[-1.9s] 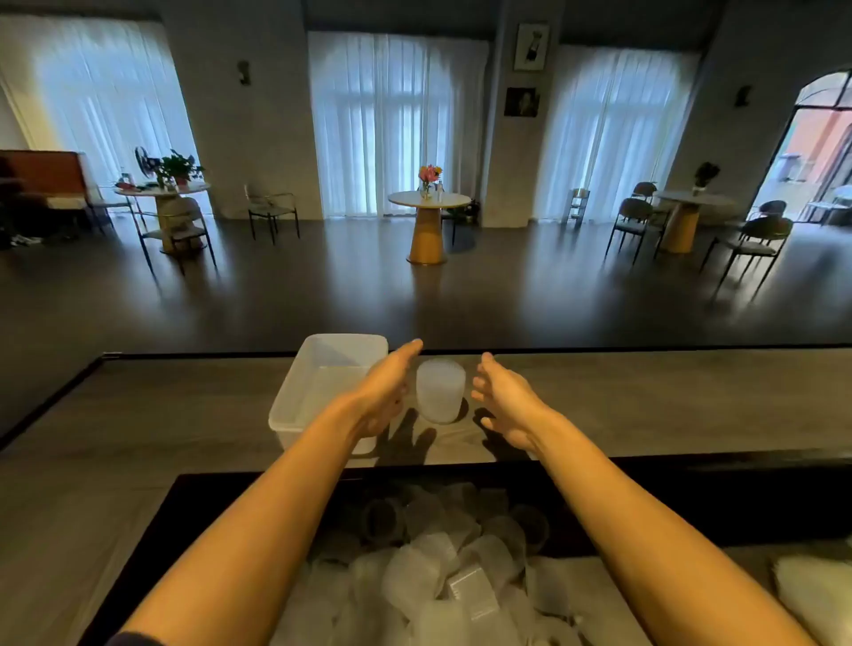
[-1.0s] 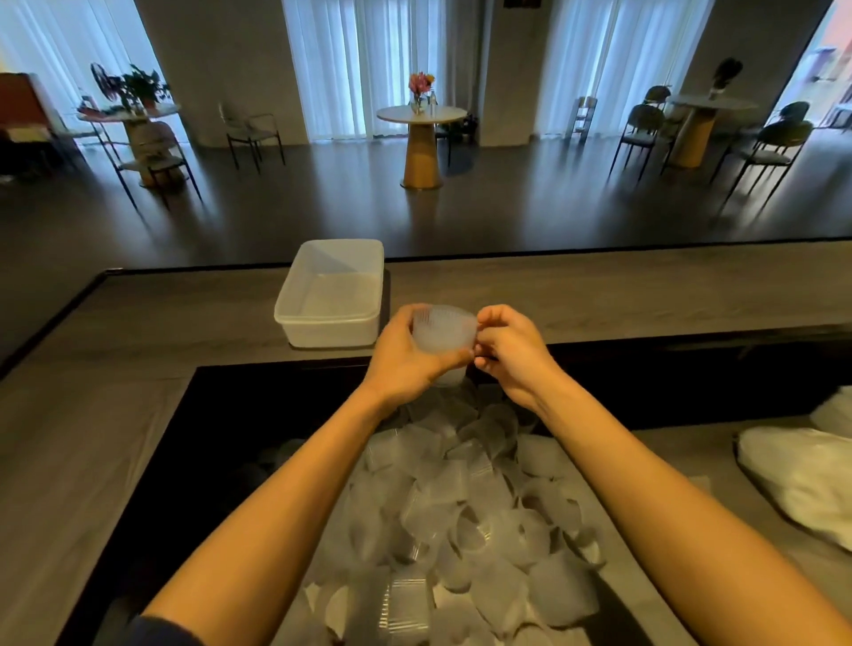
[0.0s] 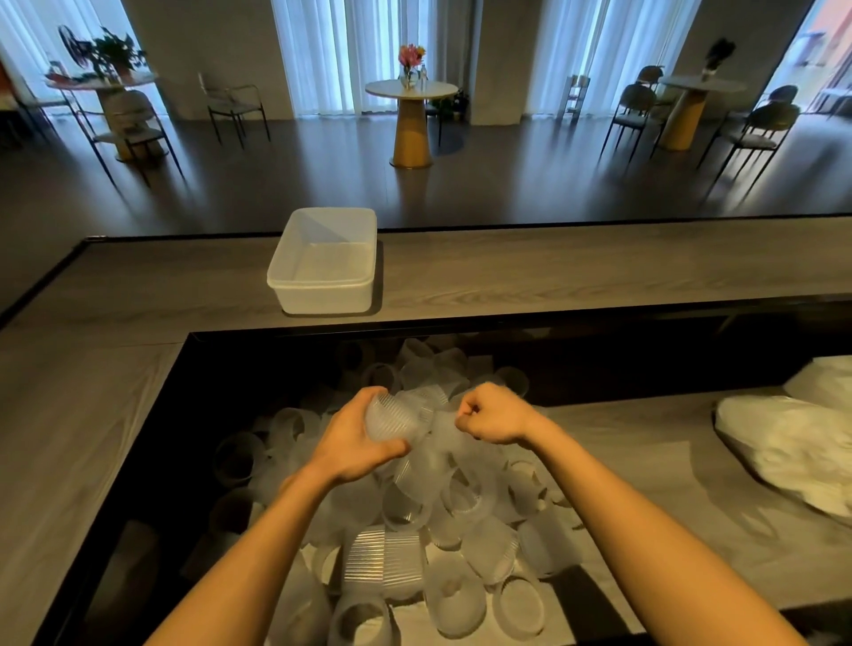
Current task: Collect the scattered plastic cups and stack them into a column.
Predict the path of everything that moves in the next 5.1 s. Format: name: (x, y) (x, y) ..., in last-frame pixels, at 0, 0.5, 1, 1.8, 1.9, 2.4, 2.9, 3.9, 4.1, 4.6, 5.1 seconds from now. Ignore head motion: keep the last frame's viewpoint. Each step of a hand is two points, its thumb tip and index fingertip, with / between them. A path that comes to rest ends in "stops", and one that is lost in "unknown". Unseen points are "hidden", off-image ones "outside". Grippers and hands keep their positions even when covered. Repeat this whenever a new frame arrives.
stack of ribbed translucent plastic cups: (393, 418) (391, 406) (364, 411) (359, 419) (367, 420) (381, 423) (374, 431) (419, 428) stops
translucent plastic cup: (450, 429) (404, 407) hidden hidden hidden hidden hidden hidden hidden hidden hidden
translucent plastic cup: hidden hidden (411, 408) (396, 410) (389, 412) (395, 415) hidden hidden hidden hidden hidden
translucent plastic cup: hidden hidden hidden hidden hidden hidden (417, 470) (431, 430) hidden hidden hidden
left hand: (409, 444)/(386, 387) (417, 433)/(397, 382) (381, 442)/(359, 389) (369, 450)/(359, 389) (374, 452)/(369, 388) (392, 459)/(385, 394) (377, 467)/(366, 403) (429, 462)/(423, 396) (431, 465)/(419, 395) (424, 465)/(413, 398) (419, 469)/(412, 402)
right hand: (465, 421)/(472, 433) (414, 406)/(410, 423) (394, 428)/(425, 381) (403, 423)/(396, 380) (397, 424)/(387, 378) (384, 425)/(386, 382) (419, 477)/(431, 466) (431, 429)/(420, 439) (461, 432)/(456, 424) (439, 471)/(487, 448) (453, 460)/(480, 435)

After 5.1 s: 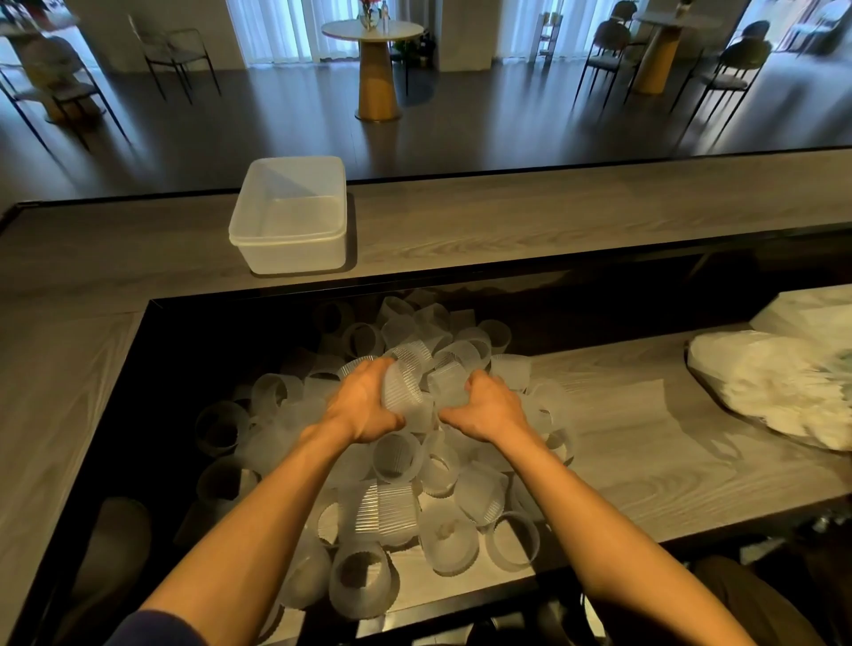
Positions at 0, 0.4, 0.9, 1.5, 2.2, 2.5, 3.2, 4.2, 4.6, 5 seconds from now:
stack of ribbed translucent plastic cups: (402, 388) (408, 394) (386, 377) (385, 394) (393, 394) (401, 395) (411, 402) (486, 418) (485, 420) (483, 408)
translucent plastic cup: (450, 389) (430, 384) hidden hidden hidden hidden hidden hidden hidden hidden
translucent plastic cup: hidden hidden (453, 393) (447, 392) (446, 372) (435, 385) (430, 397) hidden hidden hidden
translucent plastic cup: hidden hidden hidden hidden hidden hidden hidden (545, 495) (549, 483) (516, 389)
left hand: (406, 423)/(394, 358) (412, 429)/(411, 360) (390, 413)/(379, 347) (391, 429)/(379, 361) (398, 430)/(385, 364) (404, 428)/(399, 364) (409, 438)/(406, 369) (479, 455)/(484, 386) (477, 457)/(481, 388) (478, 446)/(482, 379)
right hand: (438, 412)/(465, 386) (423, 383)/(429, 349) (478, 361)/(471, 359) (470, 405)/(447, 351) (449, 391)/(451, 352) (434, 403)/(423, 362) (432, 415)/(414, 359) (532, 460)/(553, 466) (541, 456)/(554, 463) (522, 380)/(534, 406)

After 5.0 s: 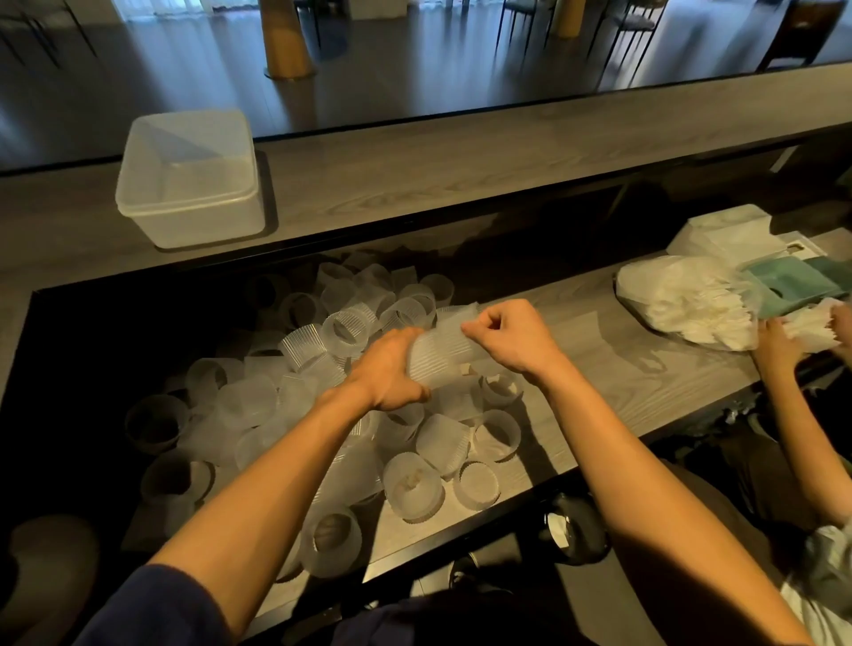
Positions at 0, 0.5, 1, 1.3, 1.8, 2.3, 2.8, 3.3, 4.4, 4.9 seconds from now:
stack of ribbed translucent plastic cups: (431, 358) (424, 354) (416, 364) (404, 367) (377, 358) (285, 345) (238, 373) (211, 399) (229, 413) (228, 420)
translucent plastic cup: (459, 334) (439, 345) hidden hidden hidden hidden hidden hidden hidden hidden
translucent plastic cup: (443, 442) (443, 442) (441, 443) (451, 434) (403, 348) hidden hidden hidden hidden hidden
translucent plastic cup: hidden hidden hidden hidden hidden hidden (283, 429) (274, 378) hidden hidden
translucent plastic cup: hidden hidden hidden hidden hidden (315, 482) (315, 482) (315, 482) (311, 476) (300, 461)
left hand: (431, 396)/(427, 331) (424, 393)/(418, 331) (411, 405)/(403, 339) (398, 406)/(393, 341) (377, 397)/(376, 332) (288, 388)/(264, 328) (251, 419)/(214, 358) (219, 446)/(190, 378) (237, 465)/(199, 402) (231, 475)/(195, 407)
right hand: (465, 324)/(479, 348) (435, 345)/(446, 367) (438, 426)/(460, 441) (450, 420)/(460, 421) (413, 336)/(417, 351) (321, 403)/(333, 404) (280, 442)/(304, 444) (295, 365)/(300, 381) (297, 489)/(293, 439) (295, 472)/(295, 431)

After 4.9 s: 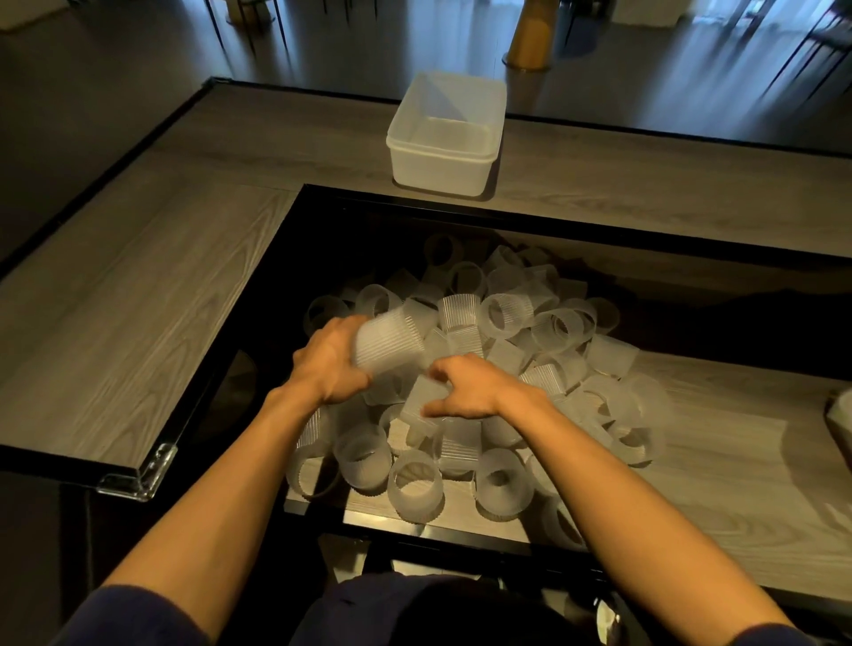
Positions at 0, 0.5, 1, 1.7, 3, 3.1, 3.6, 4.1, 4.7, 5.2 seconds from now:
stack of ribbed translucent plastic cups: (387, 341) (404, 350) (413, 354) (415, 358) (440, 356) (439, 341) (434, 335) (434, 335) (440, 331) (437, 326)
translucent plastic cup: (426, 404) (448, 348) (442, 349) hidden hidden hidden hidden hidden hidden hidden
translucent plastic cup: hidden hidden hidden (503, 364) (478, 352) hidden hidden hidden hidden hidden
translucent plastic cup: (458, 445) (458, 445) (458, 445) (458, 445) (458, 445) (458, 445) (456, 439) (508, 317) (480, 309) (465, 307)
left hand: (373, 385)/(369, 319) (378, 380)/(392, 317) (390, 385)/(397, 321) (394, 397)/(394, 338) (421, 390)/(430, 328) (417, 377)/(418, 316) (414, 374)/(411, 312) (413, 372)/(411, 312) (418, 372)/(420, 310) (416, 374)/(411, 312)
right hand: (420, 410)/(430, 377) (439, 355)/(439, 315) (423, 354)/(437, 299) (499, 378)/(501, 368) (496, 340)/(488, 348) (506, 350)/(496, 355) (443, 450)/(443, 402) (506, 306)/(531, 299) (493, 312)/(497, 304) (473, 318)/(485, 302)

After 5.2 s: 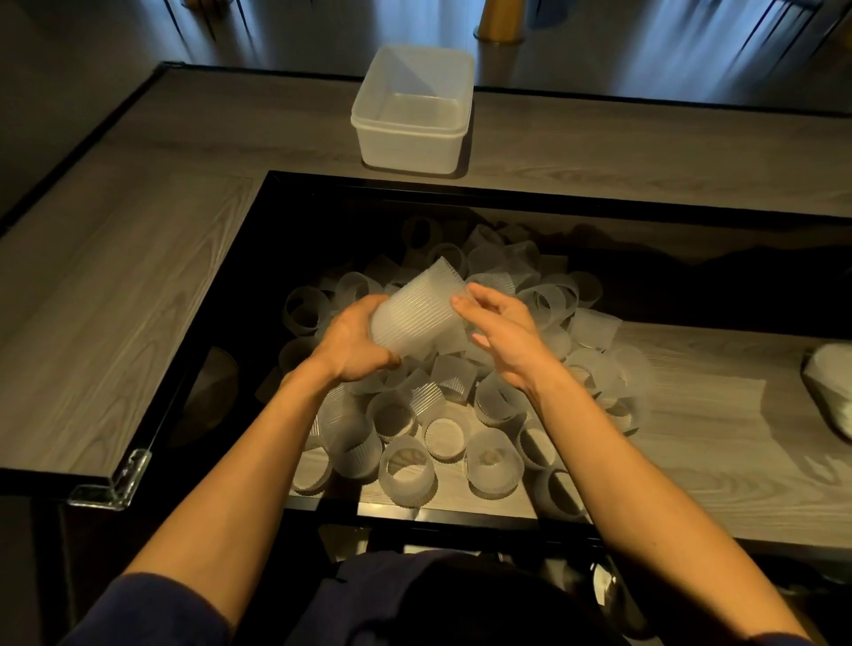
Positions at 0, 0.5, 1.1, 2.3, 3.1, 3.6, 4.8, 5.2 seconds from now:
stack of ribbed translucent plastic cups: (417, 310) (394, 320) (381, 329) (442, 335) (466, 344) (478, 334) (475, 311) (460, 288)
translucent plastic cup: (407, 472) (407, 472) (429, 432) hidden hidden hidden hidden hidden
translucent plastic cup: (494, 464) (494, 464) (494, 464) (495, 462) (520, 344) (506, 330) hidden hidden
translucent plastic cup: hidden hidden hidden hidden (507, 397) (507, 397) (528, 295) hidden
left hand: (398, 361)/(390, 298) (377, 365)/(366, 303) (361, 379)/(350, 311) (409, 374)/(417, 312) (429, 377)/(447, 317) (445, 371)/(461, 313) (436, 349)/(444, 290) (425, 330)/(429, 271)
right hand: (451, 299)/(465, 283) (426, 389)/(424, 390) (438, 403)/(428, 404) (499, 466)/(508, 438) (526, 328)/(522, 316) (525, 316)/(509, 316) (538, 310)/(530, 319) (519, 294)/(501, 289)

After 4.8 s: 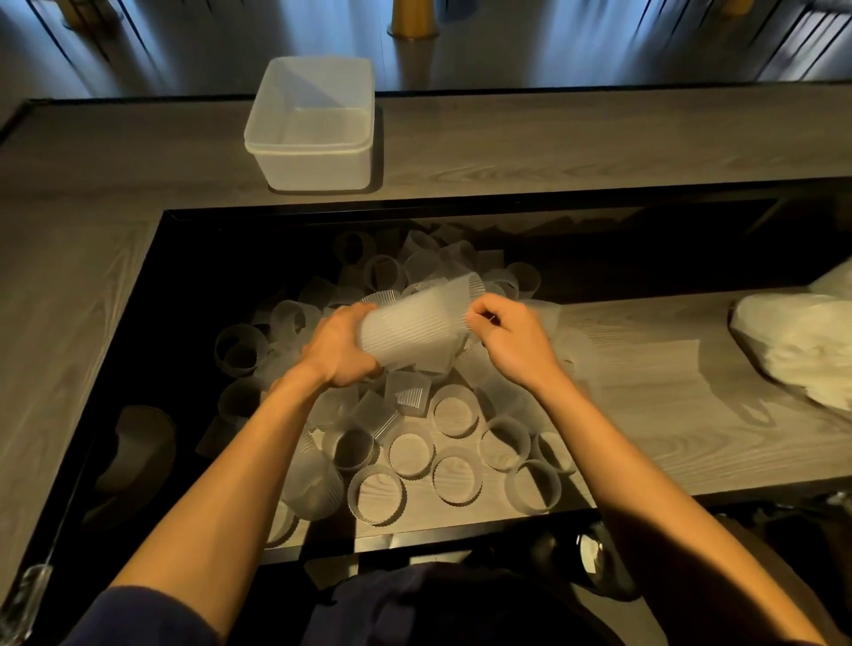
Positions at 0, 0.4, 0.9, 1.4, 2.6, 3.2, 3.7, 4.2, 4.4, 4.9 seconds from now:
stack of ribbed translucent plastic cups: (413, 325) (392, 305) (350, 284) (371, 299) (328, 337) (358, 331) (351, 322) (354, 332) (354, 329) (386, 320)
translucent plastic cup: hidden hidden (423, 304) (425, 274) hidden hidden hidden hidden hidden hidden
translucent plastic cup: hidden hidden hidden hidden hidden hidden (431, 356) (424, 356) (422, 353) (442, 274)
left hand: (378, 371)/(377, 308) (363, 353)/(359, 291) (328, 330)/(316, 274) (344, 343)/(344, 281) (302, 391)/(285, 327) (331, 385)/(317, 321) (325, 379)/(308, 315) (328, 386)/(312, 322) (328, 382)/(311, 319) (357, 370)/(346, 308)
right hand: (472, 316)/(466, 326) (451, 303)/(433, 299) (443, 307)/(436, 309) (445, 271)/(435, 269) (420, 322)/(416, 316) (420, 307)/(405, 292) (425, 307)/(407, 286) (434, 377)/(425, 330) (427, 373)/(425, 326) (449, 269)/(443, 278)

